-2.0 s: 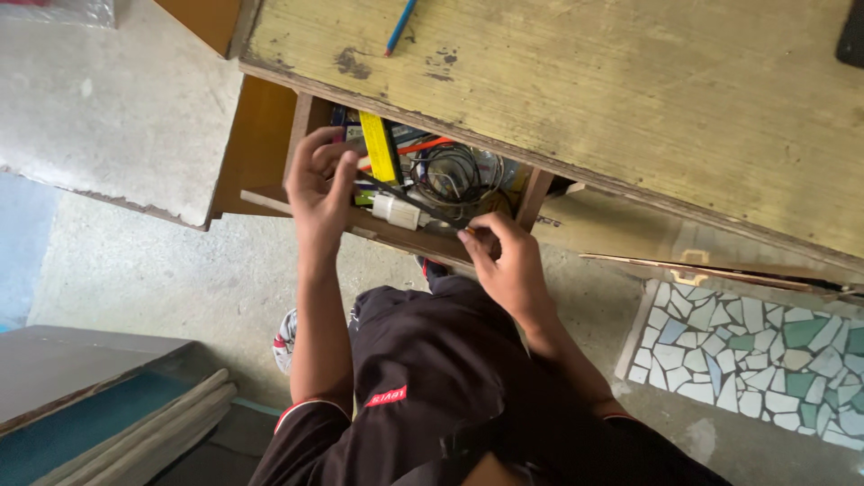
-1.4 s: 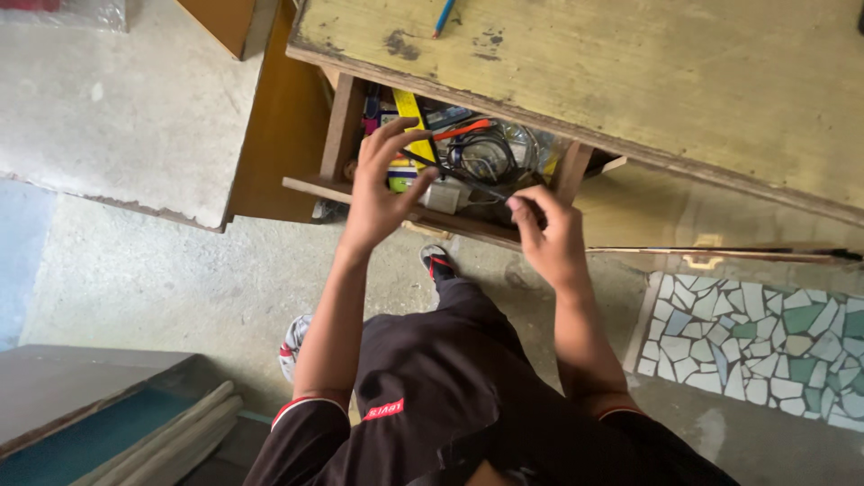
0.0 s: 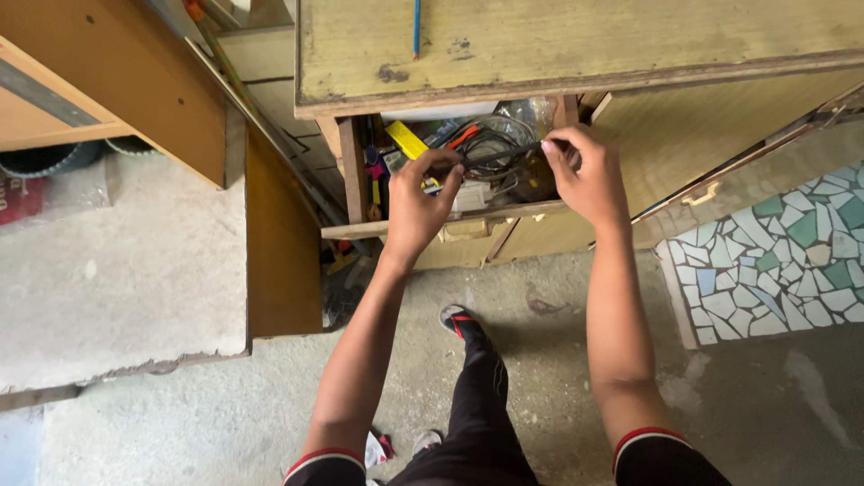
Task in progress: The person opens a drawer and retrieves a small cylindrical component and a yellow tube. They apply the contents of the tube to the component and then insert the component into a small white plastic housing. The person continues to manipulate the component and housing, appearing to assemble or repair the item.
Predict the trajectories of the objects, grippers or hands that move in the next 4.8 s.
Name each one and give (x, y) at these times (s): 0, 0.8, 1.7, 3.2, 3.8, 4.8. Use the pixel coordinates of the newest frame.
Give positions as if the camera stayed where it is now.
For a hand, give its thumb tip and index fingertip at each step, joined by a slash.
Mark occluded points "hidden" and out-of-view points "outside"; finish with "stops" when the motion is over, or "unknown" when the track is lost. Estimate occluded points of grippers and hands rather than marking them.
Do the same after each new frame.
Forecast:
black pencil with orange end: (497, 157) (500, 150) (497, 154) (494, 117) (518, 139) (497, 131)
left hand: (460, 168)/(456, 157) (462, 167)/(462, 151) (445, 144)/(444, 163) (490, 136)/(485, 115) (508, 151)/(500, 128) (475, 133)/(475, 129)
right hand: (544, 143)/(550, 141) (547, 129)/(559, 135) (550, 167)/(546, 150) (529, 142)/(554, 94) (560, 128)/(569, 113) (551, 141)/(551, 129)

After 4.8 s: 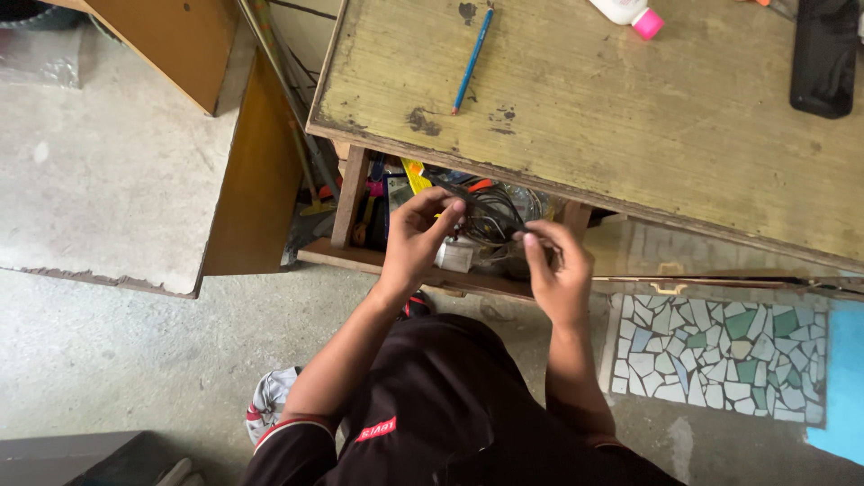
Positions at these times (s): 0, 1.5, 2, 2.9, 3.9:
black pencil with orange end: (479, 211) (451, 177) (508, 200) (509, 207) (523, 221)
left hand: (458, 207)/(460, 201) (463, 214)/(458, 196) (476, 218)/(476, 200) (476, 226)/(474, 205) (483, 231)/(478, 205)
right hand: (526, 237)/(530, 225) (484, 253)/(490, 240) (515, 233)/(588, 185) (539, 228)/(621, 194) (563, 225)/(587, 211)

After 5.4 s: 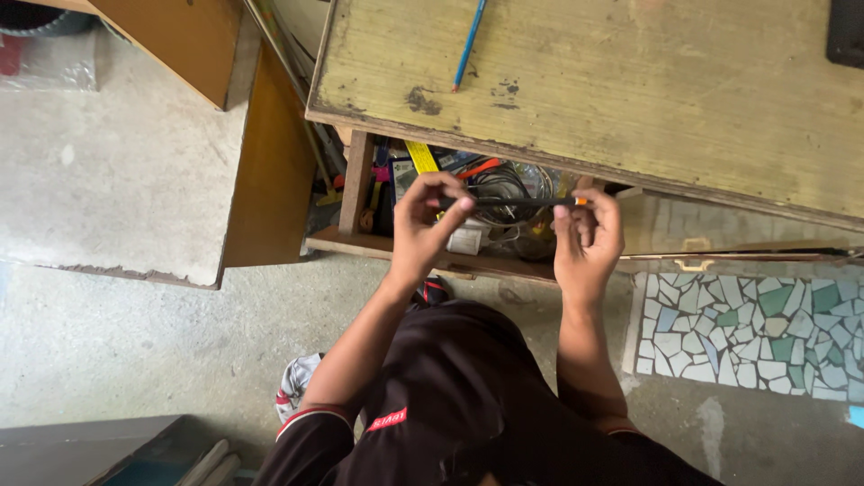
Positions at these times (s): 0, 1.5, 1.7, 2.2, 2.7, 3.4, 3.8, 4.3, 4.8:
black pencil with orange end: (514, 203) (514, 214) (508, 221) (504, 222) (515, 217) (521, 210) (494, 214) (464, 201) (468, 202)
left hand: (470, 200)/(461, 187) (499, 239)/(500, 213) (499, 237)/(500, 213) (493, 235)/(495, 209) (485, 225)/(481, 197) (484, 214)/(477, 197) (445, 198)/(443, 192) (428, 195)/(403, 154) (410, 190)/(401, 151)
right hand: (560, 207)/(577, 195) (517, 225)/(551, 178) (527, 219)/(566, 175) (541, 217)/(562, 190) (561, 223)/(576, 212) (571, 219)/(584, 212) (548, 222)/(560, 219) (522, 220)/(531, 226) (527, 221)/(533, 218)

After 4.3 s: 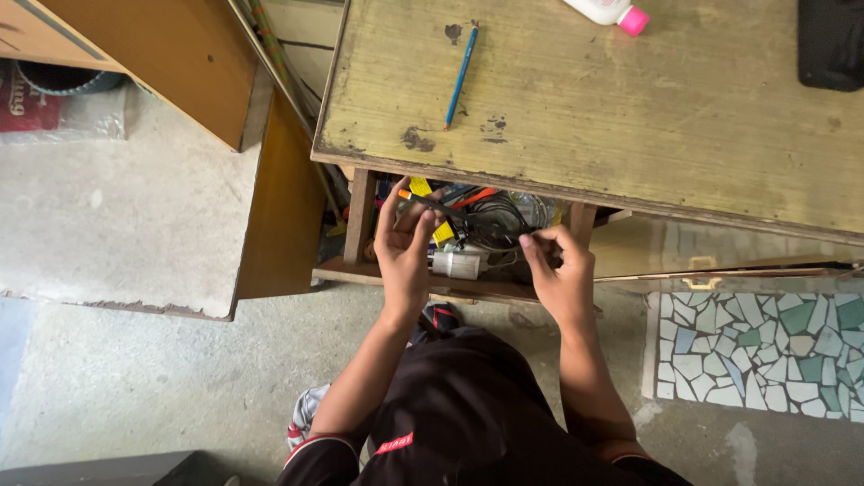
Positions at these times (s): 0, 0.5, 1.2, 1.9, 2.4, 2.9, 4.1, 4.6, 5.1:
black pencil with orange end: (467, 219) (471, 219) (445, 233) (451, 231) (453, 225) (449, 227) (463, 223) (455, 227) (452, 222)
left hand: (431, 213)/(408, 176) (415, 210)/(405, 173) (382, 210)/(375, 216) (385, 218)/(378, 221) (382, 207)/(385, 216) (379, 202)/(372, 218) (390, 210)/(379, 227) (391, 220)/(388, 209) (377, 208)/(374, 209)
right hand: (524, 236)/(533, 242) (529, 237)/(535, 234) (516, 253)/(519, 242) (524, 235)/(530, 227) (519, 242)/(525, 232) (524, 236)/(527, 231) (540, 225)/(541, 224) (512, 243)/(518, 233) (525, 231)/(530, 228)

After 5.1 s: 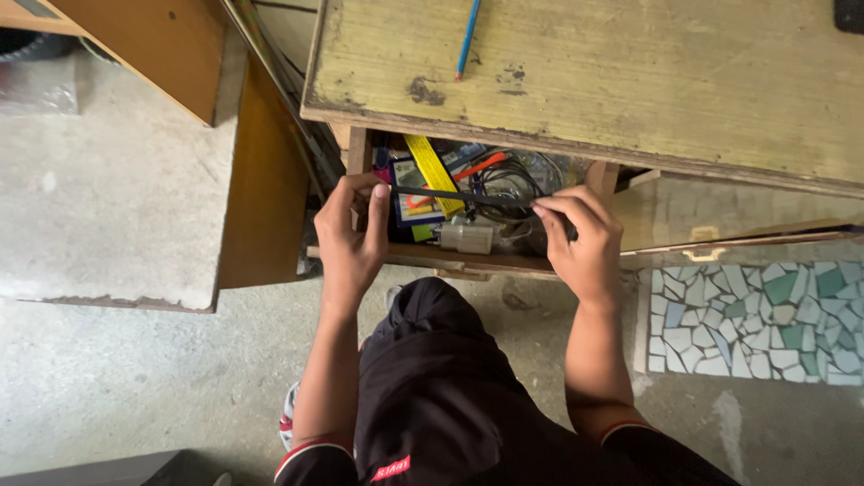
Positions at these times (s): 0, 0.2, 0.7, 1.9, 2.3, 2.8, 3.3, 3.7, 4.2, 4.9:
black pencil with orange end: (462, 197) (464, 195) (463, 210) (446, 218) (463, 214) (474, 189) (474, 201) (484, 207) (545, 59) (529, 44)
left hand: (382, 184)/(379, 186) (388, 184)/(383, 180) (443, 216)/(433, 176) (466, 241)/(489, 201) (474, 227)/(467, 177) (410, 192)/(392, 158) (394, 191)/(390, 178) (404, 186)/(405, 178) (463, 58)/(453, 16) (461, 78)/(446, 64)
right hand: (538, 205)/(543, 201) (542, 203)/(549, 201) (536, 206)/(542, 202) (515, 236)/(522, 216) (532, 220)/(536, 208) (548, 209)/(555, 201) (554, 209)/(553, 211) (555, 223)/(555, 228) (565, 136)/(581, 149) (538, 112)/(556, 118)

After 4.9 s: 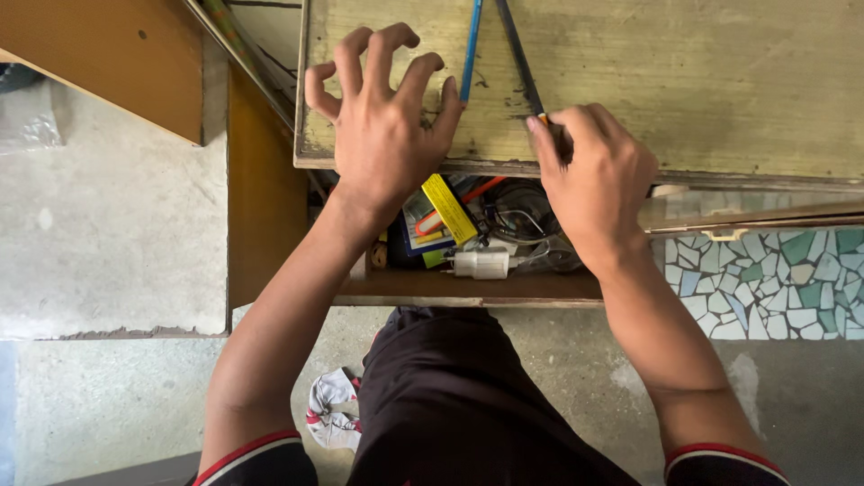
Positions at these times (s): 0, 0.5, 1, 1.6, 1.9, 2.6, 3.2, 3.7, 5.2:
black pencil with orange end: (517, 51) (526, 92) stops
small yellow tube with silver end: (429, 238) (429, 238) (429, 238) (437, 235) (442, 234) (457, 247) (501, 272) (479, 274) (480, 274)
left hand: (440, 88)/(423, 74) (451, 87)/(433, 71) (408, 239)/(397, 223) (392, 236)/(392, 229) (409, 250)/(402, 234) (422, 268)/(418, 248) (466, 282)/(464, 259) (468, 284)/(464, 262) (469, 286)/(459, 269)
right hand: (531, 120)/(551, 126) (455, 262)/(457, 244) (449, 240)/(460, 240) (463, 243)/(463, 240) (444, 254)/(444, 231) (470, 256)/(462, 241) (507, 265)/(510, 259) (487, 276)/(495, 257) (488, 276)/(486, 265)

